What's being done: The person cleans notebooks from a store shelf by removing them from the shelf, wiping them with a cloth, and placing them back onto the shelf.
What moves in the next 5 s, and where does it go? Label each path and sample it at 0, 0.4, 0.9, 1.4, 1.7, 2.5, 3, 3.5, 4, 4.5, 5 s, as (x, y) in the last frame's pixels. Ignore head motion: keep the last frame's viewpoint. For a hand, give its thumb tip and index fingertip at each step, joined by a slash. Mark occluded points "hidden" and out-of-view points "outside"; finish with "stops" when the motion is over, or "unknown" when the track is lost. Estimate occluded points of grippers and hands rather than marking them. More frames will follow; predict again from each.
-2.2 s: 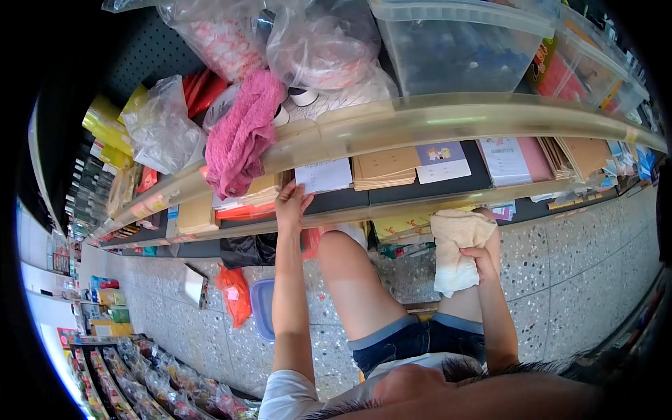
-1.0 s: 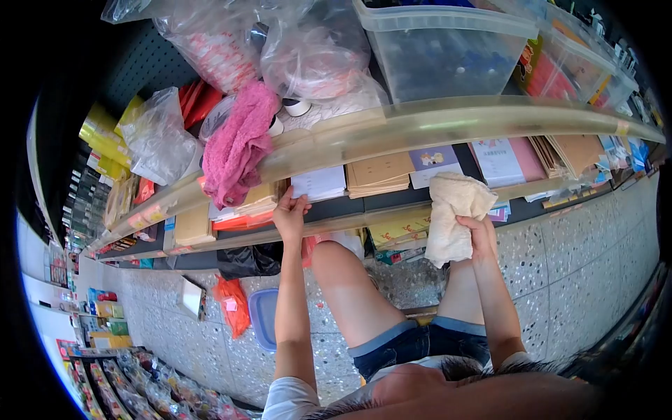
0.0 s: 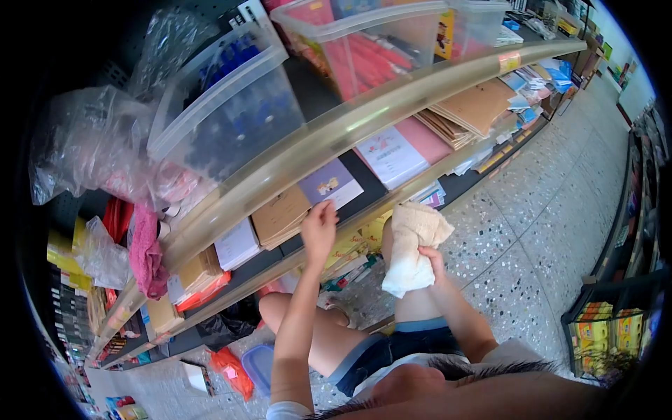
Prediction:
cream cleaning cloth: (413, 245) (418, 248) (427, 247) (480, 238) (453, 259) (420, 259) (478, 277) (439, 276) (404, 303) (431, 226) (455, 306)
white notebook with rabbit cover: (391, 156) (391, 153) (391, 152) (409, 175) (431, 260) (425, 276) (417, 270) (415, 266) (410, 270) (407, 279) (406, 280)
left hand: (329, 206)/(331, 203) (382, 163)/(371, 174) (372, 160)/(365, 167) (384, 196)/(380, 190) (408, 272)/(407, 266) (399, 281)/(399, 275) (391, 285)/(388, 277) (428, 281)/(420, 272) (395, 293)/(396, 279) (392, 292)/(394, 283) (390, 289)/(393, 281)
right hand: (420, 249)/(402, 241) (422, 252)/(413, 235) (433, 251)/(421, 233) (483, 247)/(472, 227) (465, 274)/(459, 252) (431, 271)/(418, 255) (488, 282)/(481, 270) (443, 282)/(438, 260) (418, 303)/(397, 297) (440, 238)/(431, 221) (467, 310)/(456, 305)

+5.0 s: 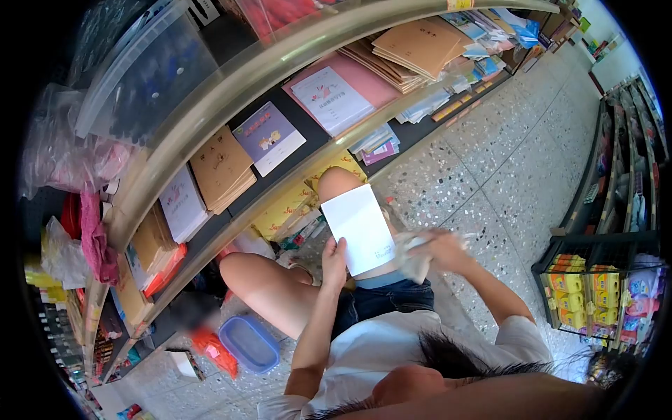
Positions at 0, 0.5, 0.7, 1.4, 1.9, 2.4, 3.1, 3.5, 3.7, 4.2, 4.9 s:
cream cleaning cloth: (415, 255) (367, 236) (412, 198) (396, 172) (404, 203) (383, 195) (221, 178) (224, 180) (233, 183) (234, 187) (340, 191)
white notebook with rabbit cover: (359, 230) (357, 226) (357, 230) (313, 230) (362, 224) (346, 221) (187, 213) (188, 214) (188, 214) (188, 214) (184, 209)
left hand: (343, 240)/(346, 233) (343, 239)/(349, 233) (337, 238)/(343, 234) (308, 241)/(308, 238) (361, 236)/(352, 225) (333, 261)/(329, 244) (177, 241)/(169, 232) (173, 233)/(167, 227) (178, 240)/(170, 236) (177, 240)/(171, 233) (259, 165)/(259, 162)
right hand: (427, 259)/(415, 254) (382, 242)/(363, 238) (418, 205)/(410, 188) (406, 178)/(398, 161) (402, 206)/(398, 192) (380, 205)/(374, 188) (191, 159)/(193, 141) (190, 153)/(195, 135) (197, 161)/(201, 145) (202, 172)/(208, 152) (341, 190)/(341, 176)

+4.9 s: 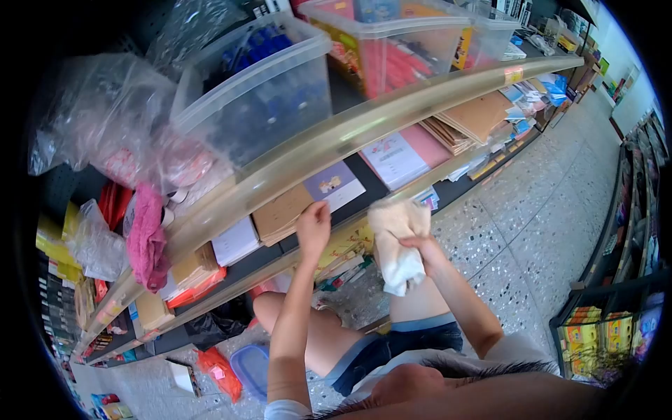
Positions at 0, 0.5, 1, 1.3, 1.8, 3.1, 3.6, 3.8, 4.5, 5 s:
cream cleaning cloth: (398, 241) (430, 257) (431, 259) (480, 238) (407, 274) (444, 267) (440, 257) (437, 259) (436, 219) (443, 304)
white notebook with rabbit cover: (395, 160) (393, 157) (401, 153) (421, 182) (418, 268) (420, 262) (413, 251) (416, 271) (408, 270) (409, 268)
left hand: (324, 207)/(323, 204) (382, 168)/(368, 175) (387, 160)/(373, 156) (404, 207)/(398, 207) (399, 286)/(398, 283) (414, 273)/(411, 258) (419, 272)/(419, 270) (399, 274)/(406, 275) (390, 279)/(396, 276) (387, 277)/(394, 275)
right hand: (401, 242)/(398, 228) (436, 257)/(422, 255) (435, 260)/(423, 254) (482, 243)/(475, 226) (417, 276)/(401, 267) (444, 269)/(440, 251) (450, 271)/(444, 249) (450, 272)/(438, 252) (440, 232)/(438, 214) (453, 309)/(438, 306)

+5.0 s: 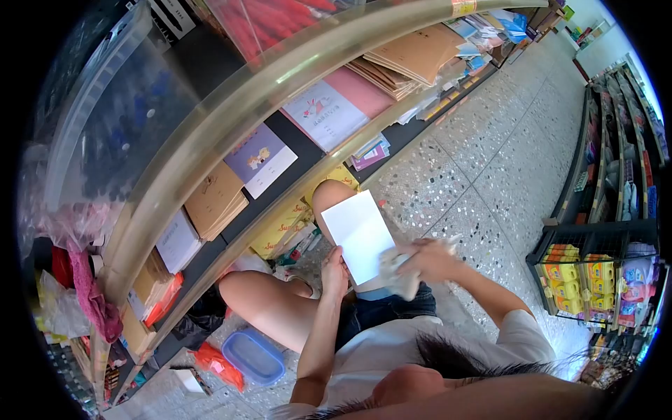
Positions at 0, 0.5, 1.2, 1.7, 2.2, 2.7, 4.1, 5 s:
cream cleaning cloth: (404, 270) (350, 241) (386, 233) (405, 198) hidden hidden (221, 249) (260, 249)
white notebook with rabbit cover: (360, 236) (361, 238) (362, 238) (353, 241) (329, 233) (298, 242) (177, 245) (177, 245)
left hand: (339, 249)/(347, 244) (330, 246)/(341, 239) (343, 246)/(350, 245) (331, 248)/(338, 247) (361, 248)/(343, 239) (279, 301)/(259, 284) (175, 274)/(167, 269) (170, 269)/(167, 269)
right hand: (417, 274)/(400, 273) (368, 249)/(349, 239) (397, 247)/(385, 230) (416, 211)/(407, 188) (344, 227)/(335, 217) (309, 230)/(299, 227) (217, 249)/(215, 236) (259, 249)/(255, 233)

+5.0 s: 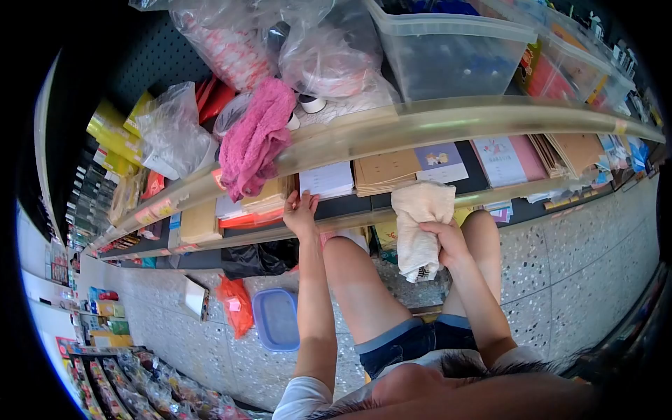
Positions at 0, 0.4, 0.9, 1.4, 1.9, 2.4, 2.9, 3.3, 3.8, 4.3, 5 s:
cream cleaning cloth: (420, 226) (464, 232) (531, 255) (533, 260) (572, 267) (532, 259) (497, 248) (499, 287) (518, 280) (517, 277) (504, 267)
white notebook with rabbit cover: (499, 160) (499, 160) (500, 156) (502, 156) (525, 232) (501, 272) (493, 253) (487, 253) (490, 249) (484, 257) (491, 261)
left hand: (306, 192)/(300, 192) (314, 197)/(310, 198) (492, 163)/(481, 161) (496, 159)/(486, 151) (513, 233)/(511, 225) (489, 269)/(489, 261) (485, 262)/(481, 251) (481, 244)/(479, 246) (480, 248)/(480, 247) (475, 251)/(476, 248) (480, 258)/(487, 256)
right hand: (422, 224)/(421, 211) (469, 233)/(465, 219) (536, 258)/(527, 248) (537, 263)/(533, 253) (568, 273)/(575, 262) (525, 256)/(523, 244) (502, 261)/(499, 243) (506, 292)/(496, 289) (517, 295)/(523, 278) (520, 281)/(520, 274) (505, 282)/(508, 258)

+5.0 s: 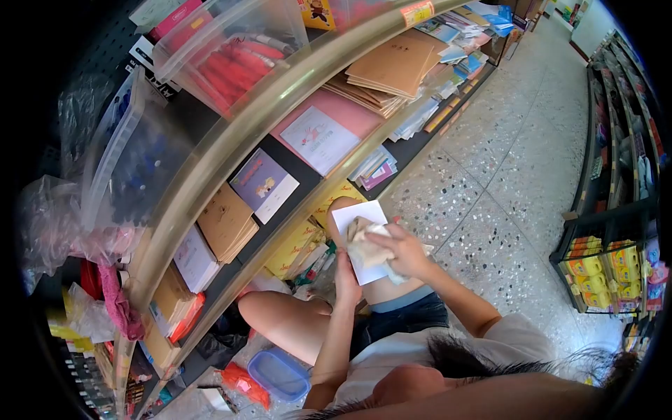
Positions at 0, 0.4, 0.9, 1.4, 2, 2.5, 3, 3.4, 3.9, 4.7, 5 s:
cream cleaning cloth: (373, 246) (364, 251) (392, 207) (392, 192) (483, 237) (349, 244) (455, 235) (374, 216) (341, 285) (259, 261) (238, 253)
white notebook with rabbit cover: (366, 241) (361, 239) (368, 249) (366, 249) (362, 250) (366, 249) (360, 252) (327, 244) (294, 281) (224, 281) (197, 276)
left hand: (347, 250)/(358, 241) (343, 246)/(347, 242) (347, 248)/(353, 249) (344, 246)/(348, 248) (336, 249)/(344, 250) (326, 245)/(341, 240) (329, 250)/(337, 251) (356, 223)/(352, 230) (302, 299)/(292, 282) (226, 319)/(229, 311) (197, 300)/(197, 298)
right hand: (387, 255)/(369, 237) (387, 258)/(360, 249) (401, 216)/(391, 198) (403, 203)/(393, 187) (470, 248)/(460, 245) (358, 253)/(343, 251) (460, 233)/(452, 224) (366, 226)/(358, 220) (307, 268)/(295, 271) (252, 264)/(249, 255) (229, 247)/(226, 236)

